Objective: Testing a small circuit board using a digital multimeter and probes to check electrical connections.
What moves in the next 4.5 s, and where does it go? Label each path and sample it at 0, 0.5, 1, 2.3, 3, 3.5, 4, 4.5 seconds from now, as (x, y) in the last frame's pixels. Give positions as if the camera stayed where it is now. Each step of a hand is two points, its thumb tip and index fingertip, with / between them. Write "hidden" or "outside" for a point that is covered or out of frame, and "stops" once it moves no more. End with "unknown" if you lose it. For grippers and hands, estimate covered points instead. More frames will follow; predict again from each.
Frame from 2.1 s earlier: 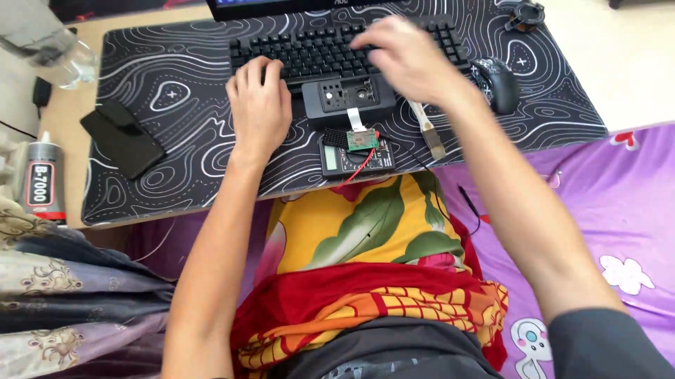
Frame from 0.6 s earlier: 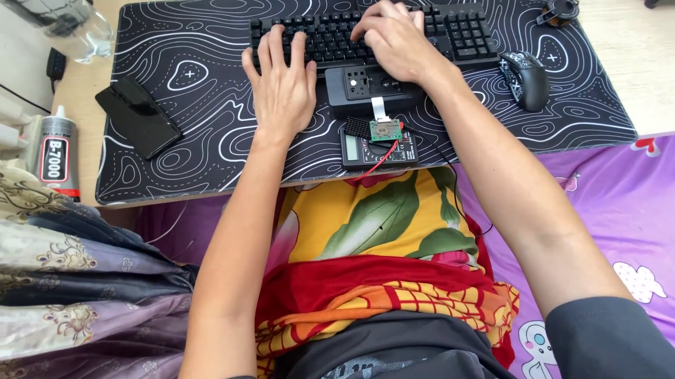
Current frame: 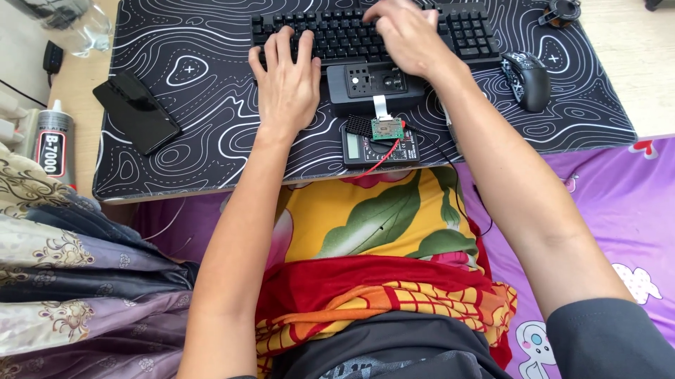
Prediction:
left hand: (314, 59)/(307, 34) (312, 57)/(305, 36) (309, 56)/(303, 36) (307, 57)/(302, 41) (306, 59)/(304, 47) (306, 58)/(303, 47) (307, 55)/(307, 41) (347, 96)/(341, 81)
right hand: (387, 18)/(366, 21) (375, 34)/(356, 48) (384, 24)/(364, 31) (393, 24)/(380, 27) (415, 29)/(391, 35) (386, 20)/(370, 20) (425, 34)/(411, 20) (475, 86)/(465, 77)

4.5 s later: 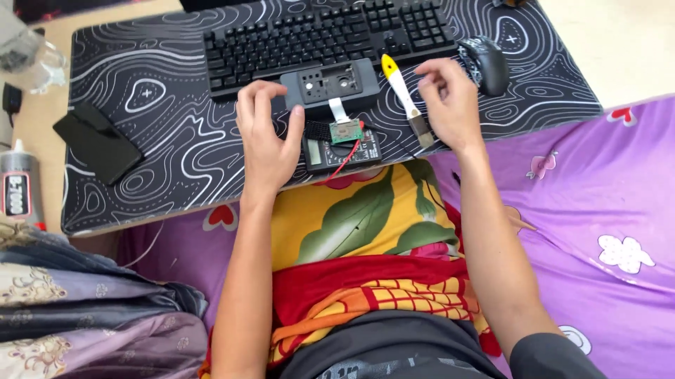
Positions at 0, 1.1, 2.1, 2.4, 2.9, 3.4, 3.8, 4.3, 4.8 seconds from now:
small brush with yellow and white handle: (406, 100) (399, 101) (397, 93) (394, 95) (389, 90) stops
black patterned computer mouse: (485, 65) (485, 65) (485, 65) (485, 65) (485, 65) (479, 60) (464, 78) (458, 91) (458, 91)
black multimeter probe: (457, 179) (457, 179) (457, 179) (457, 179) (457, 179) (457, 179) (457, 179) (457, 179) (464, 190)
left hand: (296, 108)/(287, 93) (319, 130)/(312, 118) (320, 131)/(313, 119) (319, 131)/(311, 117) (327, 147)/(304, 128) (338, 170)/(322, 133) stops
right hand: (426, 82)/(416, 74) (399, 102)/(398, 85) (393, 90)/(407, 55) (392, 89)/(407, 54) (405, 82)/(415, 51) (468, 70)/(485, 28) (459, 87)/(467, 52) (486, 91)/(492, 79) (461, 198)/(470, 198)

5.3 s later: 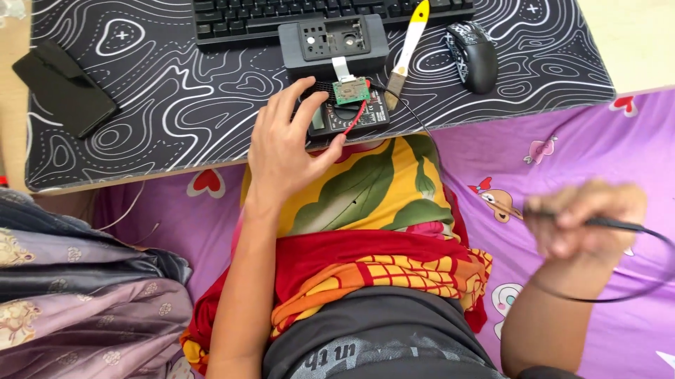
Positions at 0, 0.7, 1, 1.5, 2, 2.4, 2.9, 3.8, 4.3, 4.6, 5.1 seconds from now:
black multimeter probe: (578, 219) (383, 53) (379, 62) (382, 58) (386, 58) (387, 57) (389, 54) (342, 6) outside outside outside
red multimeter probe: hidden hidden hidden hidden (166, 262) (150, 230) (118, 165) (194, 48) (216, 41) (233, 44) (234, 61)
left hand: (340, 133)/(324, 97) (255, 147)/(268, 153) (316, 173)/(296, 152) (238, 172)/(222, 154) (128, 249)/(135, 262) (231, 245)/(231, 240) (113, 174)/(100, 166) (201, 51)/(200, 27) (248, 65)/(223, 22) (239, 62)/(234, 24) (271, 63)/(262, 49)
right hand: (576, 233)/(556, 219) (378, 52)/(373, 61) (373, 59)/(372, 72) (376, 55)/(376, 66) (375, 57)/(379, 72) (376, 58)/(377, 68) (376, 58)/(376, 68) outside outside outside outside

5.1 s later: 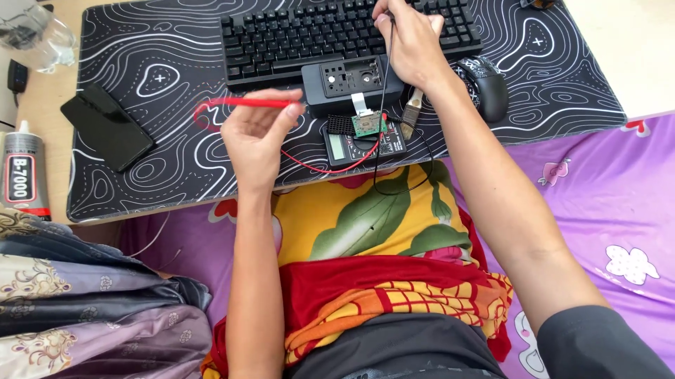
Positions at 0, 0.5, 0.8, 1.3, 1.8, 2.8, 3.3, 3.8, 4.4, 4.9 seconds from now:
black patterned computer mouse: (483, 88) (483, 88) (477, 78) (475, 78) (476, 82) (467, 86) (472, 80) (473, 81) (475, 83) (469, 80)
black multimeter probe: (391, 17) (456, 47) (494, 65) (493, 73) (493, 73) (479, 86) (486, 81) (488, 78) (487, 84) (484, 79)
red multimeter probe: (264, 103) (297, 97) (326, 108) (343, 113) (336, 116) (340, 123) (342, 121) (338, 123) stops
left hand: (296, 104)/(288, 92) (328, 100)/(319, 93) (354, 112)/(350, 110) (364, 122)/(359, 120) (365, 123)/(361, 121) (363, 125)/(363, 117) (362, 126)/(364, 114) (362, 124)/(362, 123) stops
right hand: (386, 17)/(376, 22) (472, 63)/(483, 27) (466, 87)/(482, 53) (466, 84)/(477, 62) (469, 86)/(476, 67) (466, 89)/(470, 68) (469, 86)/(472, 69) (472, 86)/(475, 64) (470, 86)/(472, 69) (466, 83)/(465, 67)

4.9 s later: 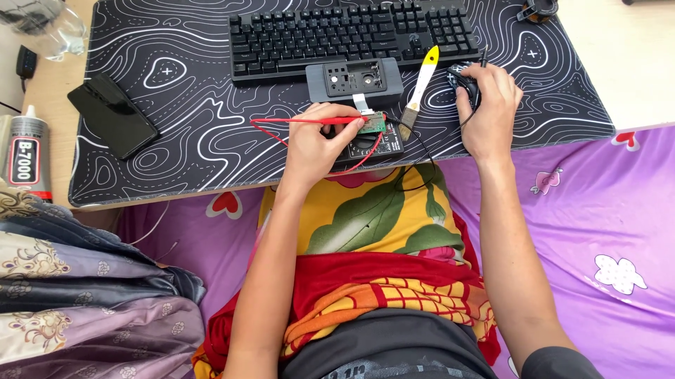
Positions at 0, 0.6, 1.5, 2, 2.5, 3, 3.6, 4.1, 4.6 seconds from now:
black multimeter probe: (480, 86) (429, 100) (414, 106) stops
red multimeter probe: (337, 120) (337, 120) (333, 119) (333, 121) (335, 126) (334, 132) stops
right hand: (463, 89)/(463, 73) (417, 94)/(401, 103) (391, 107)/(388, 107) (391, 107)/(389, 108) (391, 107)/(390, 108) (391, 109)/(391, 107) (392, 109)/(391, 107) (391, 108)/(390, 107) (387, 111)/(385, 107)

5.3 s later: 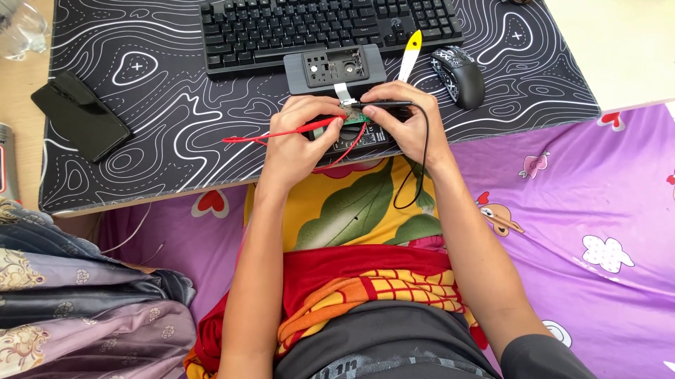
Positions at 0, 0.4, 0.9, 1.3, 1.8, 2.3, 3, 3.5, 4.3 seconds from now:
black multimeter probe: (386, 104) (389, 102) (396, 98) (398, 97) (401, 98) (401, 97) (399, 98) stops
right hand: (364, 106)/(361, 98) (367, 104)/(365, 94) (372, 101)/(368, 92) (378, 96)/(375, 88) (378, 100)/(376, 96) (380, 97)/(377, 97) (379, 97)/(376, 97) (380, 100)/(376, 97) (378, 104)/(374, 100)

